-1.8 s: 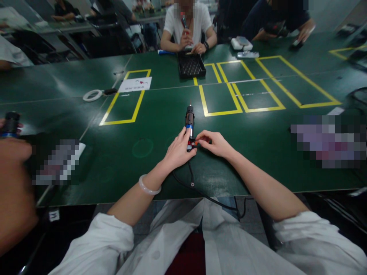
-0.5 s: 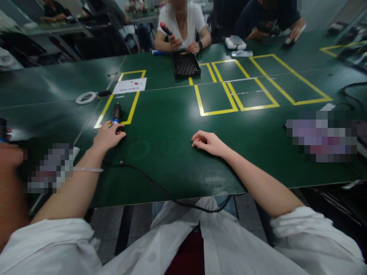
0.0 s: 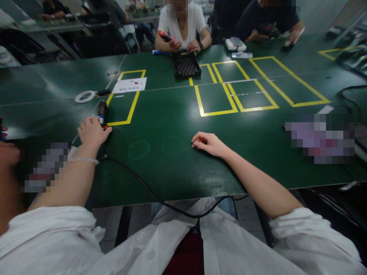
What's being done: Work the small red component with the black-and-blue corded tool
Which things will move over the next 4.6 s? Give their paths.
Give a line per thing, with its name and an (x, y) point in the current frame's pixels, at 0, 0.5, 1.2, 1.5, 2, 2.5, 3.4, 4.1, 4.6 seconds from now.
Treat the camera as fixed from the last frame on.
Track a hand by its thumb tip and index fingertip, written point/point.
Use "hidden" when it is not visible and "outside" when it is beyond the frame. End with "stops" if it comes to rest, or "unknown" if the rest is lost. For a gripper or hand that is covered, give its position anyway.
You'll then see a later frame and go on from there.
small red component: (106, 128) (137, 133) (193, 141) stops
left hand: (112, 127)/(99, 118) (120, 117)/(116, 118) (195, 141)/(197, 132) (192, 134)/(194, 137) (194, 139)/(192, 143) (195, 142)/(193, 143) (193, 143)/(190, 140) stops

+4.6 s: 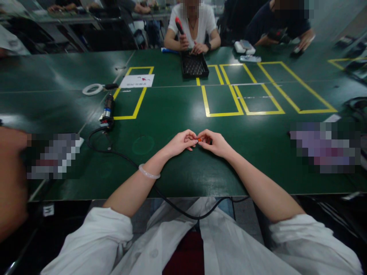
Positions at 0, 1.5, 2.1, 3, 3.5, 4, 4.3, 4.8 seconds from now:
black-and-blue corded electric screwdriver: (108, 112) (108, 112) (108, 112) (108, 112) (108, 112) (112, 113) (149, 115) (197, 126)
left hand: (199, 143)/(196, 139) (197, 143)/(196, 138) (200, 141)/(197, 139) (198, 140)/(195, 138) (134, 116)/(122, 106) (126, 127)/(115, 122) (158, 132)/(151, 122) (197, 147)/(195, 130)
right hand: (199, 144)/(198, 140) (200, 143)/(199, 138) (200, 137)/(202, 138) (199, 142)/(199, 138) (198, 142)/(198, 139) (199, 141)/(198, 139) (199, 141)/(198, 137) (201, 136)/(206, 135)

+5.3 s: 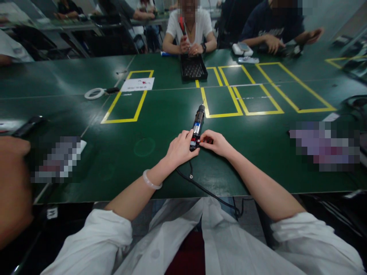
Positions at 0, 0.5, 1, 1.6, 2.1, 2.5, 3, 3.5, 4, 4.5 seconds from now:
black-and-blue corded electric screwdriver: (197, 128) (197, 128) (199, 126) (177, 123) (122, 116) stops
small red component: (201, 141) (199, 141) (198, 140) (171, 138) (125, 126) (125, 125) (125, 124) (122, 124) (182, 134) (197, 141)
left hand: (198, 149)/(195, 132) (197, 148)/(194, 131) (200, 142)/(194, 129) (175, 139)/(170, 125) (130, 126)/(120, 120) (129, 126)/(121, 120) (130, 127)/(123, 123) (126, 125)/(122, 123) (184, 131)/(185, 122) (192, 133)/(196, 137)

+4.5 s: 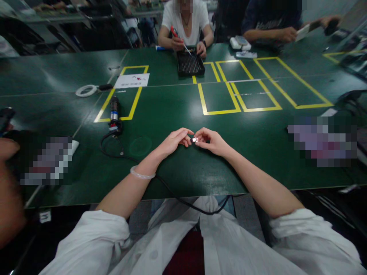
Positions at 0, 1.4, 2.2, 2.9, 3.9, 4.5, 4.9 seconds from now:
black-and-blue corded electric screwdriver: (114, 115) (114, 115) (114, 115) (114, 115) (130, 118) (188, 122) (191, 122)
left hand: (189, 131)/(193, 135) (196, 142)/(193, 139) (196, 143)/(192, 140) (176, 129)/(175, 126) (143, 132)/(133, 122) (190, 141)/(189, 124) (193, 143)/(192, 126)
right hand: (195, 144)/(196, 140) (196, 142)/(197, 141) (196, 142)/(196, 141) (196, 142)/(196, 140) (195, 143)/(195, 140) (198, 138)/(200, 135) (199, 136)/(201, 135)

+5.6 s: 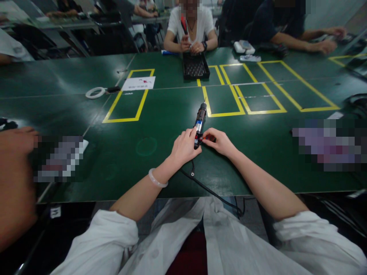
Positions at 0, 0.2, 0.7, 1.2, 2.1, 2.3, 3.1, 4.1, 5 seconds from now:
black-and-blue corded electric screwdriver: (200, 125) (200, 125) (200, 125) (200, 124) (199, 124) (192, 121) (117, 115) (111, 117) (107, 117)
small red component: (201, 139) (201, 139) (201, 139) (200, 139) (197, 138) (188, 135) (122, 125) (111, 128) (125, 118)
left hand: (198, 145)/(197, 128) (198, 145)/(197, 128) (199, 145)/(197, 128) (202, 142)/(197, 128) (198, 142)/(195, 126) (190, 138)/(187, 123) (128, 126)/(116, 120) (117, 131)/(111, 127) (127, 120)/(127, 116)
right hand: (203, 141)/(204, 140) (204, 141)/(203, 140) (203, 142)/(201, 141) (203, 140)/(201, 141) (206, 138)/(203, 138) (206, 138)/(203, 138) (204, 137)/(202, 138) (201, 136)/(201, 138) (199, 131)/(199, 135)

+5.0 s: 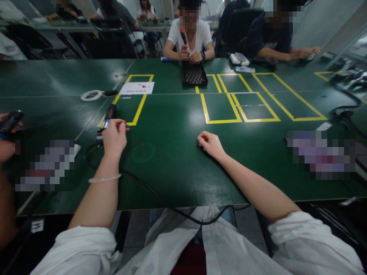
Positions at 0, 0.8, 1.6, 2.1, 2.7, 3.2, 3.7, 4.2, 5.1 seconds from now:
black-and-blue corded electric screwdriver: (108, 120) (108, 120) (108, 120) (108, 120) (108, 120) (108, 120) (108, 120) (106, 120) (165, 122)
small red component: (123, 123) (192, 141) stops
left hand: (125, 125)/(125, 121) (192, 140)/(192, 140) (193, 146)/(192, 142) (193, 146)/(192, 140) (193, 144)/(192, 141) (193, 144)/(192, 142) (187, 143)/(187, 140) (119, 133)/(107, 125) (172, 140)/(166, 129)
right hand: (198, 138)/(199, 141) (192, 145)/(194, 142) stops

